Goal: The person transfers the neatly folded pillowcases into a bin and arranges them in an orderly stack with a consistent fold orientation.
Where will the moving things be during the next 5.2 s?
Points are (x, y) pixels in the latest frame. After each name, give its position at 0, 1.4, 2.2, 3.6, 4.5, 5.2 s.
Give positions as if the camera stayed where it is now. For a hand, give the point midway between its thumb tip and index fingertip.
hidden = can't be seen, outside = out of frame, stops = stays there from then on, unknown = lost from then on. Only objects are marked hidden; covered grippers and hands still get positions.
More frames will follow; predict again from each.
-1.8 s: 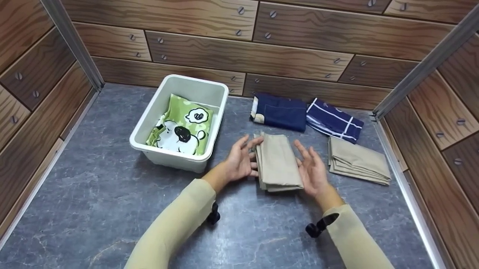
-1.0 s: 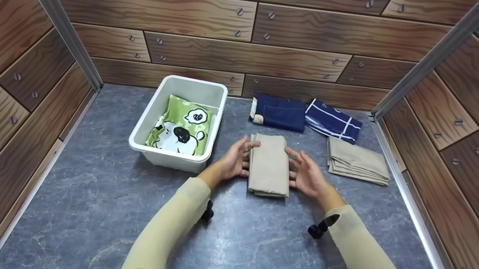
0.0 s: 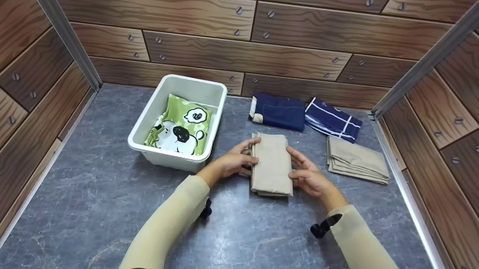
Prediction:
folded beige pillowcase: (271, 164) (271, 158) (272, 150) (254, 137) (245, 134) (241, 133)
left hand: (266, 153) (265, 151) (266, 141) (246, 129) (241, 128) (237, 127)
right hand: (293, 165) (295, 159) (296, 152) (277, 135) (264, 132) (258, 131)

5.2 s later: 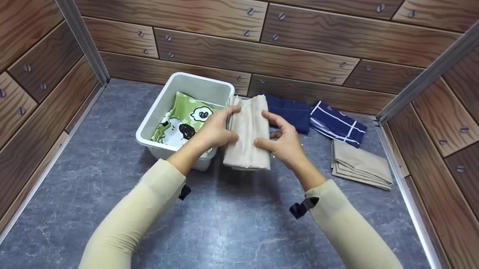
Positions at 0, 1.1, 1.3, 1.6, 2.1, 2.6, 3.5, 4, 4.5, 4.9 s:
folded beige pillowcase: (248, 133) (235, 128) (233, 128) (229, 126) (216, 123) (208, 122) (199, 117) (197, 117) (194, 115) (192, 113)
left hand: (244, 127) (228, 118) (227, 118) (223, 116) (212, 114) (204, 112) (196, 108) (195, 107) (193, 105) (193, 102)
right hand: (265, 131) (259, 126) (258, 126) (254, 125) (243, 123) (234, 122) (226, 118) (224, 117) (220, 115) (219, 115)

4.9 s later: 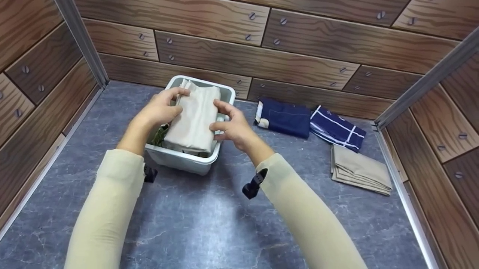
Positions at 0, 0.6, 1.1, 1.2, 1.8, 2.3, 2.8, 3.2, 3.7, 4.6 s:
folded beige pillowcase: (192, 117) (188, 116) (181, 112) (185, 119) (186, 130) stops
left hand: (194, 106) (188, 108) (183, 101) (185, 105) (200, 120) (252, 140) (281, 157) (282, 149) unknown
right hand: (220, 119) (214, 114) (207, 113) (207, 112) (243, 116) (279, 141) (293, 139) (294, 140) (293, 139) (291, 144)

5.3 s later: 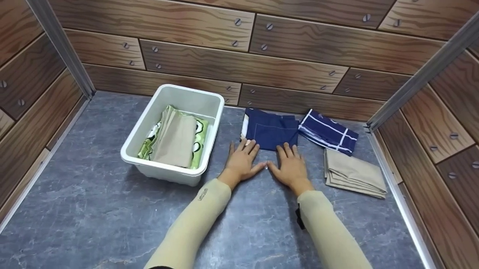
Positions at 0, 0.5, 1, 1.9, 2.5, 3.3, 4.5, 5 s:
folded navy pillowcase with cream edge: (270, 130) (270, 133) (270, 135) (270, 141) (274, 151) (274, 156) (276, 162) (276, 162)
left hand: (269, 157) (267, 161) (266, 163) (273, 166) (275, 167) unknown
right hand: (279, 156) (278, 159) (278, 162) (276, 169) (276, 179) (286, 168) (294, 162) (298, 166)

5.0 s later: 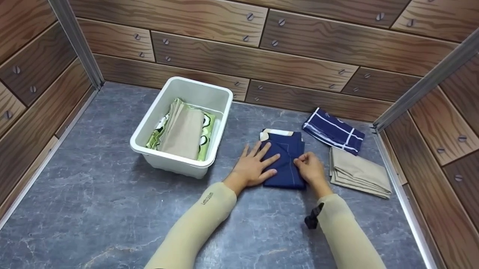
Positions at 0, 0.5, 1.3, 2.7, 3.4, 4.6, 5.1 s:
folded navy pillowcase with cream edge: (282, 158) (280, 158) (282, 159) (274, 168) stops
right hand: (303, 163) (294, 158) (290, 164) (282, 173) (300, 170) (312, 169) (312, 166)

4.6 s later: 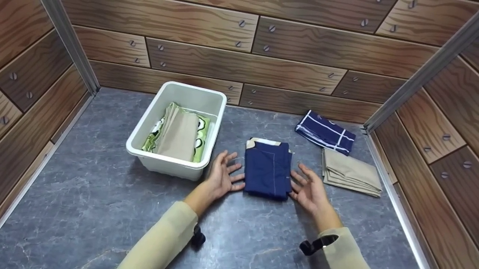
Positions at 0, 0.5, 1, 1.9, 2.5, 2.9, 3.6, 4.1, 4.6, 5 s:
left hand: (240, 156) (242, 153) (244, 154) (251, 154) (254, 156) (254, 156) (255, 158) (259, 164) stops
right hand: (305, 169) (305, 167) (307, 168) (299, 165) (293, 167) (294, 168) (290, 171) stops

